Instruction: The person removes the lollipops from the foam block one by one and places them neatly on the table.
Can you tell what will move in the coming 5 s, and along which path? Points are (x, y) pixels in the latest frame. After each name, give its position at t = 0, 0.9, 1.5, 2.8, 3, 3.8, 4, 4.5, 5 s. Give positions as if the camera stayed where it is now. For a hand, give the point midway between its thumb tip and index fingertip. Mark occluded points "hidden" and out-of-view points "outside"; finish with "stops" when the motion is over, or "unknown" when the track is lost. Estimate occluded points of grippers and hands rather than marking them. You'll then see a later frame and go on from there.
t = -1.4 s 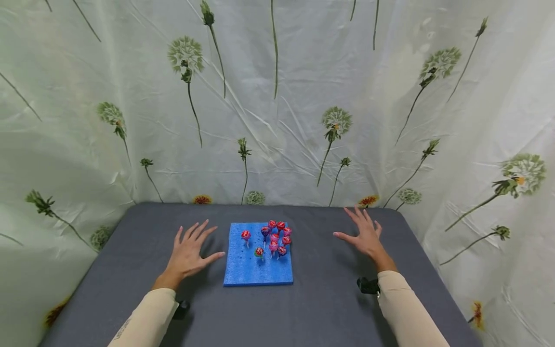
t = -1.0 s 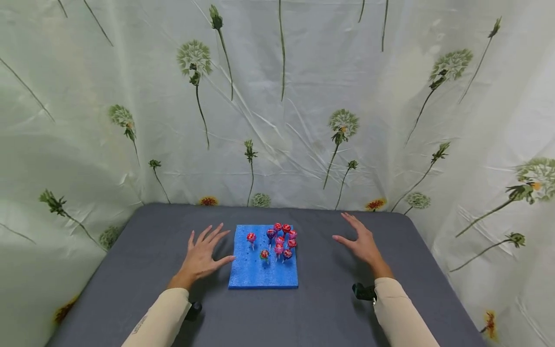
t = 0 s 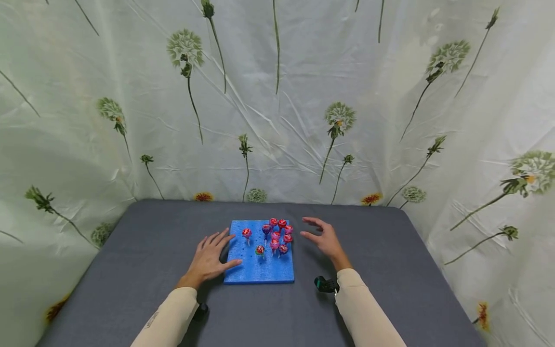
pink lollipop with white stick: (289, 229) (289, 229) (287, 230) (287, 228) (287, 228) (295, 223) (298, 224) (300, 227) (304, 227)
right hand: (300, 227) (290, 228) (288, 230) (283, 230) (284, 228) (292, 222) (295, 223) (298, 225) (301, 225)

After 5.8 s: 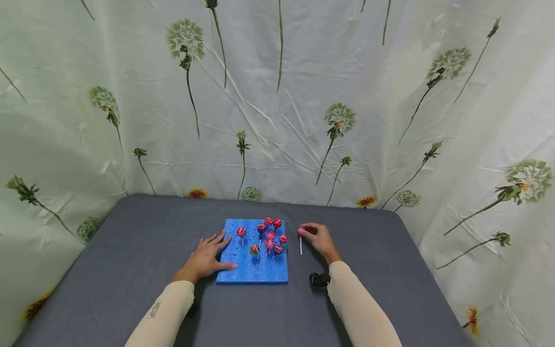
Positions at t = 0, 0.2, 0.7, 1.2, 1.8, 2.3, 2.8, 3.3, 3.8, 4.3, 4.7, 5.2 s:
red lollipop with green stick: (283, 239) (283, 239) (283, 239) (283, 239) (283, 239) (283, 239) (283, 239) (283, 238) (282, 237) (284, 235) (291, 232) (297, 231)
right hand: (298, 231) (297, 233) (298, 233) (299, 229) (295, 230) (287, 237) (280, 240) (279, 240) (278, 240) (280, 237) (287, 234) (293, 230)

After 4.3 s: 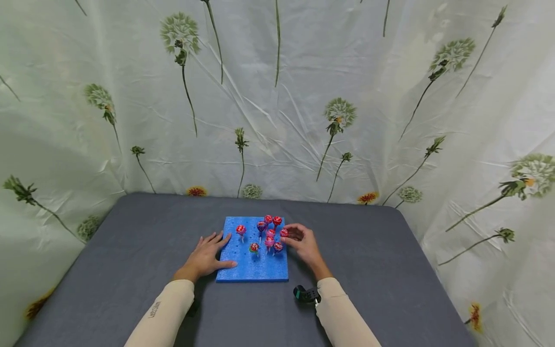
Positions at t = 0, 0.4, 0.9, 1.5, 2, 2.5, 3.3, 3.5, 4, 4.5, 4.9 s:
red lollipop with green stick: (284, 233) (290, 230) (297, 229) (303, 228) (311, 231) stops
right hand: (280, 235) (287, 232) (293, 228) (301, 228) (307, 229) (309, 231) (307, 233) (307, 233) (307, 232) (304, 232) (295, 238)

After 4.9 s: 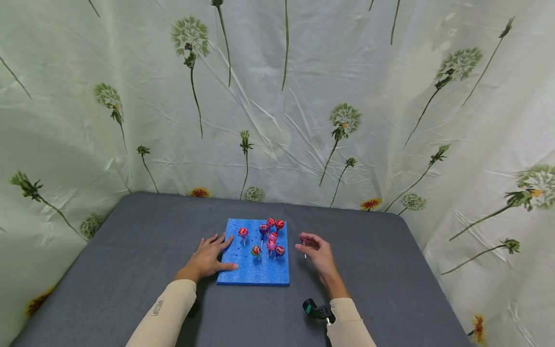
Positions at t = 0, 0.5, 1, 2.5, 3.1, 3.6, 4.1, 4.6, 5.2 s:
purple lollipop with white stick: (279, 252) (279, 252) (279, 252) (279, 250) (282, 247) (289, 242) (295, 236) (304, 236) (315, 234)
right hand: (297, 242) (282, 250) (277, 251) (275, 252) (278, 249) (286, 243) (294, 237) (303, 237) (315, 235)

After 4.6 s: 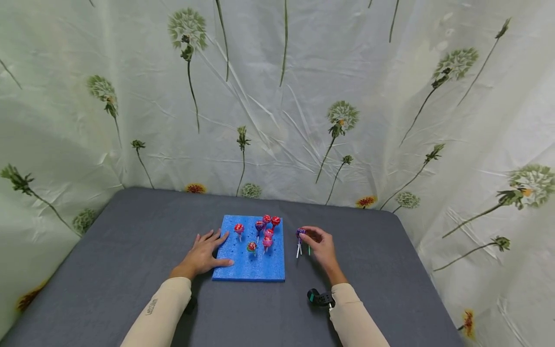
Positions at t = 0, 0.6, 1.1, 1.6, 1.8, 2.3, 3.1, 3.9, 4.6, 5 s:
purple lollipop with white stick: (300, 233) (311, 231) (318, 231) (319, 233) stops
right hand: (299, 233) (311, 231) (317, 230) (317, 233) (317, 234) (316, 235) (320, 232) (306, 224) (278, 222) (271, 222)

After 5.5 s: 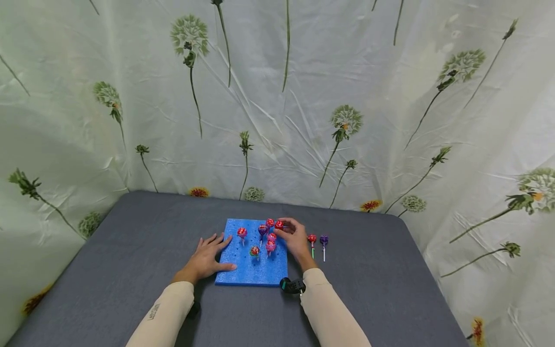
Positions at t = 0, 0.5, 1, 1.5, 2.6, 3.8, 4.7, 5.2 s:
red lollipop with white stick: (279, 225) (280, 222) (289, 220) (298, 220) (318, 225) (334, 237) (333, 239) (332, 241)
right hand: (274, 226) (275, 223) (285, 222) (295, 221) (316, 226) (332, 236) stops

